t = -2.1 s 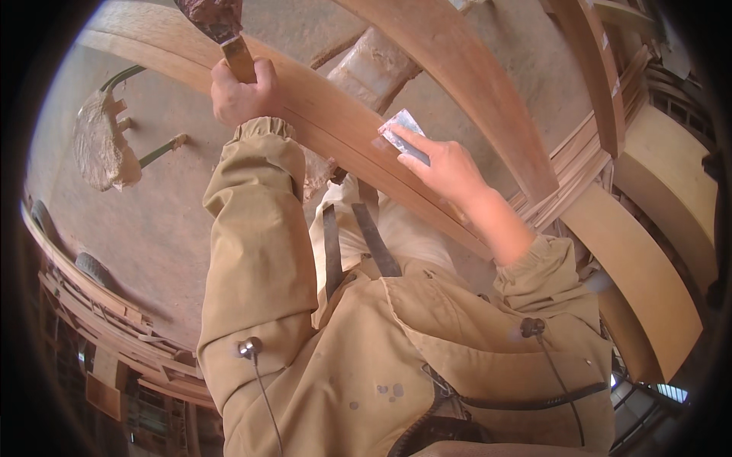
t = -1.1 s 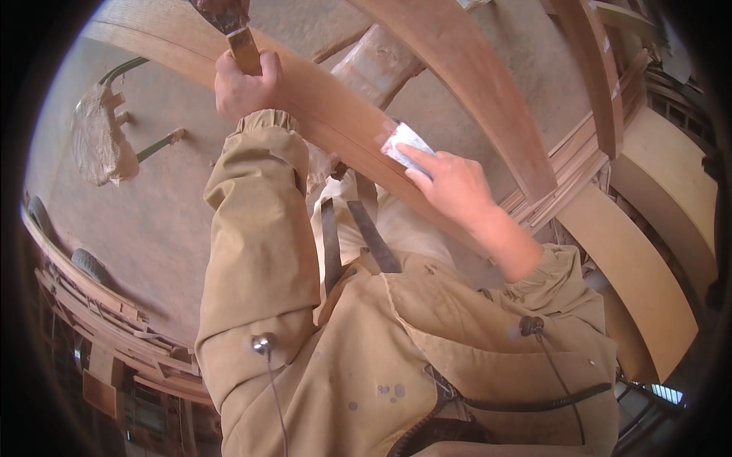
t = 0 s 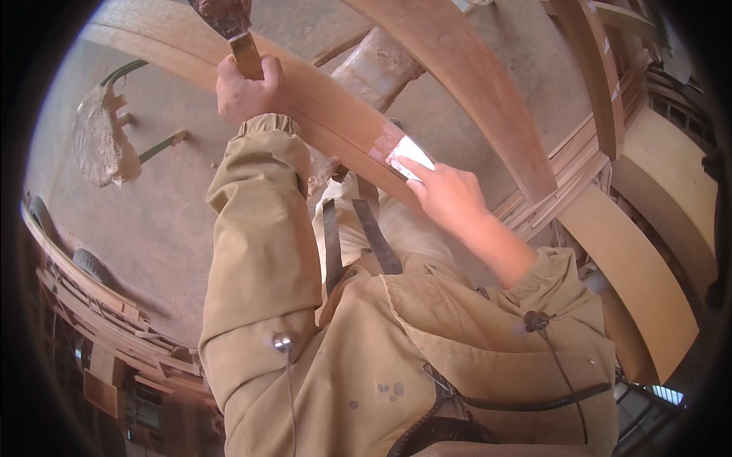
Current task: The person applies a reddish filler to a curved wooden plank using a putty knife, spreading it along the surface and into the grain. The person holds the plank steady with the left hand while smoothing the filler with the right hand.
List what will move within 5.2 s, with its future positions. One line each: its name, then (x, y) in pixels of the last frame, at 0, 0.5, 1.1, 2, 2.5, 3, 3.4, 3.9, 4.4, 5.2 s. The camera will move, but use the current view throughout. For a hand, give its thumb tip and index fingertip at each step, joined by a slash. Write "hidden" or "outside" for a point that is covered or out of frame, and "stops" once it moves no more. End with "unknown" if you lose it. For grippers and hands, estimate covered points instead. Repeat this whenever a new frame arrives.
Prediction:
wide scraper loaded with reddish filler: (233, 25) (232, 25) (226, 19) (217, 5) (212, 6) (212, 8) (213, 6) (212, 6) stops
narrow shiny putty knife: (413, 162) (389, 169) (395, 178) (468, 249) (411, 215) (414, 213) (418, 216) (439, 225) (456, 243) (452, 242)
curved wooden plank with filler patches: (325, 110) (324, 114) (324, 110) (339, 124) (354, 140) (352, 138) (353, 138) (353, 138) stops
left hand: (264, 55)/(241, 56) (263, 55)/(241, 54) (261, 54)/(239, 53) (253, 49)/(230, 52) (250, 48)/(219, 49) (249, 49)/(220, 51) (249, 49)/(221, 50) (248, 49)/(217, 51) stops
right hand: (409, 186)/(396, 160) (391, 194)/(377, 166) (390, 200)/(377, 173) (476, 246)/(453, 228) (404, 236)/(412, 203) (407, 236)/(410, 205) (413, 236)/(411, 207) (432, 243)/(433, 218) (447, 256)/(450, 232) (443, 255)/(445, 233)

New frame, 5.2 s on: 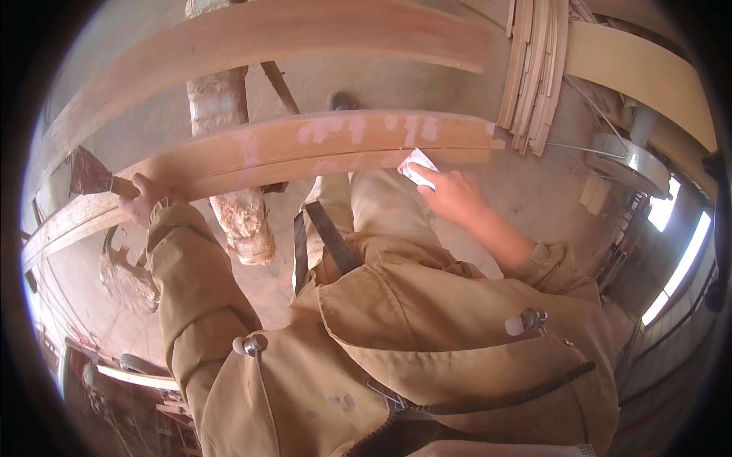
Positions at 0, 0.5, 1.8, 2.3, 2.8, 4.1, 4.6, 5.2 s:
wide scraper loaded with reddish filler: (98, 179) (99, 179) (98, 186) (104, 174) (114, 174) (129, 167) stops
narrow shiny putty knife: (421, 170) (447, 185) (379, 212) (350, 176) (234, 140) (215, 147) (203, 155) (203, 148)
curved wooden plank with filler patches: (263, 151) (266, 153) (264, 156) (216, 163) (195, 166) (183, 168) stops
left hand: (137, 174)/(130, 189) (134, 174)/(127, 192) (135, 176)/(128, 193) (142, 173)/(136, 183) (145, 171)/(141, 180) (149, 164)/(142, 176) stops
right hand: (419, 190)/(407, 166) (441, 199)/(442, 173) (384, 218)/(389, 186) (353, 199)/(345, 151) (247, 153)/(226, 141) (227, 162)/(209, 151) (211, 169)/(198, 160) (210, 163)/(201, 153)

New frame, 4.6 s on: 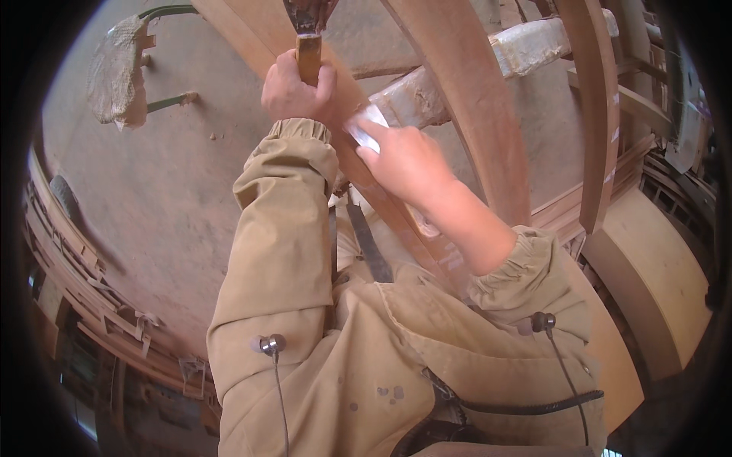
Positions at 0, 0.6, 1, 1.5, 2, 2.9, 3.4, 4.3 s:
wide scraper loaded with reddish filler: (309, 27) (312, 20) (273, 16) hidden hidden hidden hidden outside
narrow shiny putty knife: (372, 130) (379, 127) (379, 131) (358, 187) (325, 139) (330, 127) (334, 141) (357, 159)
curved wooden plank with filler patches: (345, 105) (346, 106) (321, 87) (306, 64) (292, 51) (289, 49) stops
left hand: (323, 61)/(303, 52) (327, 58)/(307, 49) (286, 53)/(272, 47) outside outside stops
right hand: (366, 150)/(358, 121) (372, 146)/(366, 121) (370, 150)/(368, 121) (348, 198)/(371, 170) (316, 159)/(334, 125) (325, 152)/(330, 119) (320, 163)/(325, 130) (350, 173)/(352, 144)

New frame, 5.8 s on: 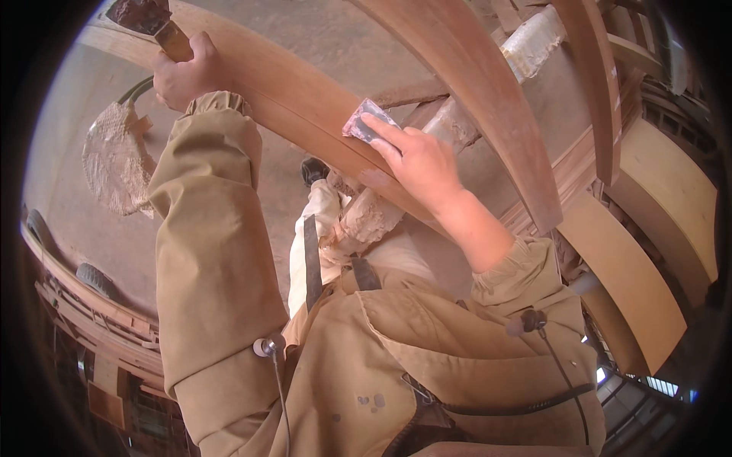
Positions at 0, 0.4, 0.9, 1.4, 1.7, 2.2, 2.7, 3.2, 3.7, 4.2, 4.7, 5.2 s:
wide scraper loaded with reddish filler: (152, 23) (159, 24) (155, 31) (153, 24) (155, 20) (160, 17) (158, 19) (158, 19) (159, 18) (162, 20) (172, 21) (170, 21)
narrow shiny putty knife: (373, 126) (372, 122) (384, 136) (400, 136) (384, 136) (383, 109) (377, 108) (386, 106) (348, 116) (343, 117) (351, 120) (353, 124)
curved wooden plank with filler patches: (307, 105) (300, 99) (297, 104) (305, 102) (298, 103) (290, 101) (292, 97) (291, 94) (284, 94) (279, 91) stops
left hand: (195, 39)/(177, 51) (200, 38)/(178, 49) (198, 39)/(174, 53) (196, 42)/(175, 53) (197, 41)/(175, 54) (206, 38)/(185, 48) (202, 39)/(180, 53) (200, 42)/(179, 52) (203, 40)/(186, 48) (207, 39)/(189, 48) stops
right hand: (382, 147)/(372, 122) (382, 148)/(373, 120) (386, 150)/(375, 123) (396, 145)/(388, 119) (386, 147)/(382, 115) (387, 136)/(395, 84) (388, 123)/(378, 95) (395, 112)/(379, 94) (361, 136)/(352, 106) (350, 144)/(347, 112) stops

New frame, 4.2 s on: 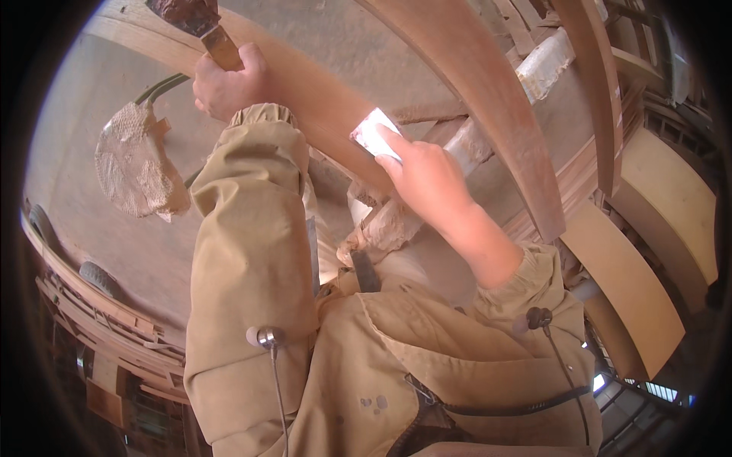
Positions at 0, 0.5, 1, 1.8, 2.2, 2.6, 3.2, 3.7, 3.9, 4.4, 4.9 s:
wide scraper loaded with reddish filler: (199, 22) (210, 25) (208, 24) (208, 28) (213, 26) (215, 25) (219, 25) (222, 12) (201, 12) outside outside
narrow shiny putty knife: (379, 136) (386, 140) (389, 144) (369, 131) (369, 114) (371, 114) (379, 123) (372, 118) (413, 157) (394, 139) (414, 152)
curved wooden plank with filler patches: (319, 107) (319, 106) (322, 104) (314, 104) (315, 100) (316, 100) (314, 103) (309, 96) (302, 89) (283, 77) (269, 69)
left hand: (247, 47)/(226, 55) (250, 47)/(231, 54) (249, 46)/(231, 54) (248, 47)/(233, 55) (250, 48)/(236, 57) (252, 47)/(238, 56) (254, 47)/(240, 54) (263, 46)/(245, 49) (233, 48)/(219, 53) outside/(193, 4) (208, 2)/(193, 7)
right hand: (385, 162)/(382, 132) (389, 162)/(383, 133) (388, 161)/(380, 136) (377, 153)/(370, 132) (374, 140)/(365, 114) (377, 137)/(367, 110) (381, 145)/(375, 124) (375, 140)/(370, 118) (412, 170)/(409, 150) (390, 153)/(391, 128) (411, 163)/(408, 141)

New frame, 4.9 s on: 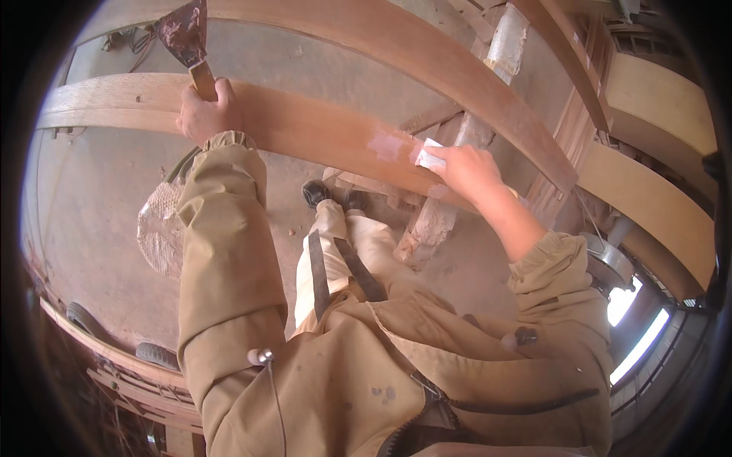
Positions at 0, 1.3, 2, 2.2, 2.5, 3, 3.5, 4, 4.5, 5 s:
wide scraper loaded with reddish filler: (190, 45) (210, 48) (221, 46) (217, 47) (216, 46) (219, 43) (224, 45) stops
narrow shiny putty knife: (433, 157) (389, 140) (367, 132) (373, 134) (375, 134) (349, 117) (340, 116) (341, 118) (345, 118) (379, 121)
curved wooden plank with filler patches: (297, 125) (271, 124) stops
left hand: (221, 80)/(206, 87) (238, 83)/(221, 92) (245, 85)/(224, 88) (241, 84)/(221, 87) (241, 84)/(222, 89) stops
right hand: (434, 166)/(425, 150) (390, 150)/(383, 128) (372, 145)/(367, 122) (376, 145)/(371, 126) (377, 144)/(370, 129) (356, 133)/(350, 112) (350, 130)/(343, 109) (350, 129)/(339, 110) (352, 131)/(344, 112) (389, 130)/(378, 113)

